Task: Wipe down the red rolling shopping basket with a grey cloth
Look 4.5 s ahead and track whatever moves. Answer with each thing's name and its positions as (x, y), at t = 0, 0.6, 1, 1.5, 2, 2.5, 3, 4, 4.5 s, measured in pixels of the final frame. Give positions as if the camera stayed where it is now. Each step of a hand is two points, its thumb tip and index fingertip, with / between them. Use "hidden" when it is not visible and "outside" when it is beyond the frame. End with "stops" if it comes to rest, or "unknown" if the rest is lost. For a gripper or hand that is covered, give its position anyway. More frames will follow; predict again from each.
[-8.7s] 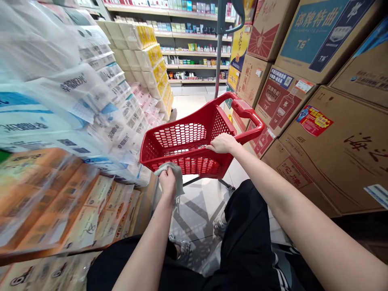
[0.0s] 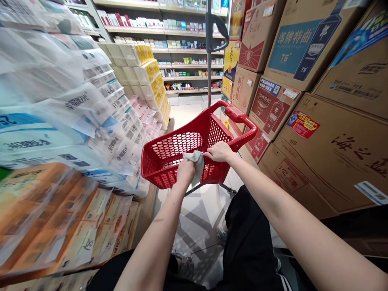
red rolling shopping basket: (192, 150) (192, 149) (193, 151) (188, 153) (188, 152) (185, 155) (186, 154) (187, 153) (187, 150)
grey cloth: (196, 164) (196, 174) (220, 163) (205, 169) (221, 160) (203, 172) (230, 150) (217, 164) (226, 153)
left hand: (196, 160)/(197, 160) (194, 159)/(195, 161) (197, 166)/(195, 165) (190, 165)/(189, 167) (192, 163)/(191, 165) (190, 165)/(189, 166) (192, 164)/(191, 165) (196, 164)/(193, 166) (195, 162)/(193, 164)
right hand: (205, 154)/(211, 154) (197, 160)/(196, 158) (219, 151)/(219, 151) (210, 156)/(210, 154) (225, 147)/(223, 146) (205, 156)/(204, 156) (232, 144)/(226, 140) (218, 162)/(218, 157) (228, 152)/(233, 144)

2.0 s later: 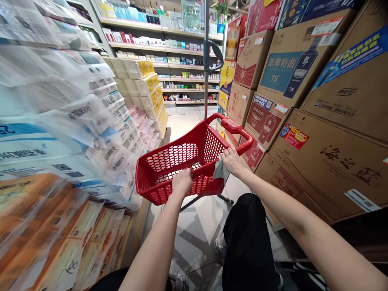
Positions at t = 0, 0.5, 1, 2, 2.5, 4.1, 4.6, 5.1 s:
red rolling shopping basket: (189, 162) (185, 165) (186, 164) (187, 163) (187, 160) (179, 160) stops
grey cloth: (220, 170) (202, 182) (229, 160) (216, 174) (225, 163) (218, 166) (203, 183) (203, 178)
left hand: (192, 173)/(190, 175) (190, 175)/(189, 177) (192, 175)/(190, 175) (196, 174)/(193, 176) (195, 172)/(192, 174) (195, 170)/(195, 172) (193, 173)/(194, 167) (183, 184)/(183, 180)
right hand: (224, 157)/(223, 156) (205, 166)/(204, 166) (231, 155)/(225, 150) (217, 171)/(217, 167) (227, 162)/(232, 154) (221, 154)/(220, 154) (205, 174)/(202, 172) unknown

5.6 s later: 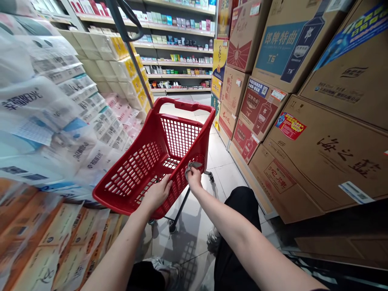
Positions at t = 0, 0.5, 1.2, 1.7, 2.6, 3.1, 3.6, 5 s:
red rolling shopping basket: (161, 158) (162, 157) (164, 155) (165, 153) (167, 153) (171, 151) (166, 152) hidden
grey cloth: (192, 168) (188, 179) (190, 179) (184, 181) (196, 171) (197, 165) (190, 172) (188, 182)
right hand: (189, 171)/(186, 170) (190, 170)/(190, 166) (193, 168)/(191, 163) (188, 179)/(187, 171) (203, 164)/(206, 160) (198, 165)/(198, 158) (193, 168)/(192, 164) (191, 180)/(188, 174)

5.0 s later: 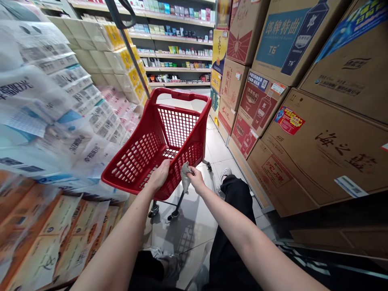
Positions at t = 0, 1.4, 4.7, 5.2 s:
grey cloth: (185, 176) (183, 185) (181, 194) (169, 190)
right hand: (188, 174)/(185, 168) (185, 183)/(182, 178) (182, 186)/(177, 183) (172, 191)/(168, 187)

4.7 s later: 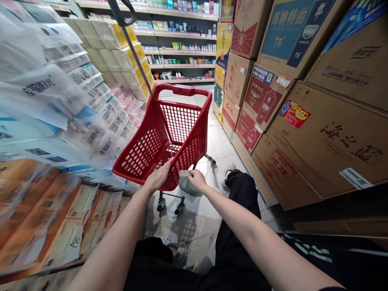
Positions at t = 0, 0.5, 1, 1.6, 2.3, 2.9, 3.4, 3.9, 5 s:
grey cloth: (188, 184) (177, 180) (193, 185) (185, 182) (194, 189) (188, 192) (192, 180) (189, 189) hidden
right hand: (189, 176)/(184, 173) (179, 181)/(175, 177) (192, 180)/(189, 177) (189, 181)/(185, 176) (194, 183)/(190, 178) (189, 186)/(184, 184) (196, 178)/(193, 174) (190, 182)/(186, 181) unknown

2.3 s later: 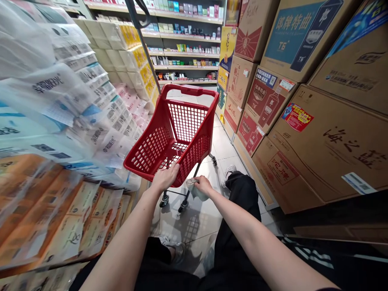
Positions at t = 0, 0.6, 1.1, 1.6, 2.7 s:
grey cloth: (195, 189) (189, 192) (193, 180) (190, 190) hidden
right hand: (195, 183)/(191, 179) (190, 186)/(184, 184) (197, 179)/(194, 174) (191, 182)/(187, 181) unknown

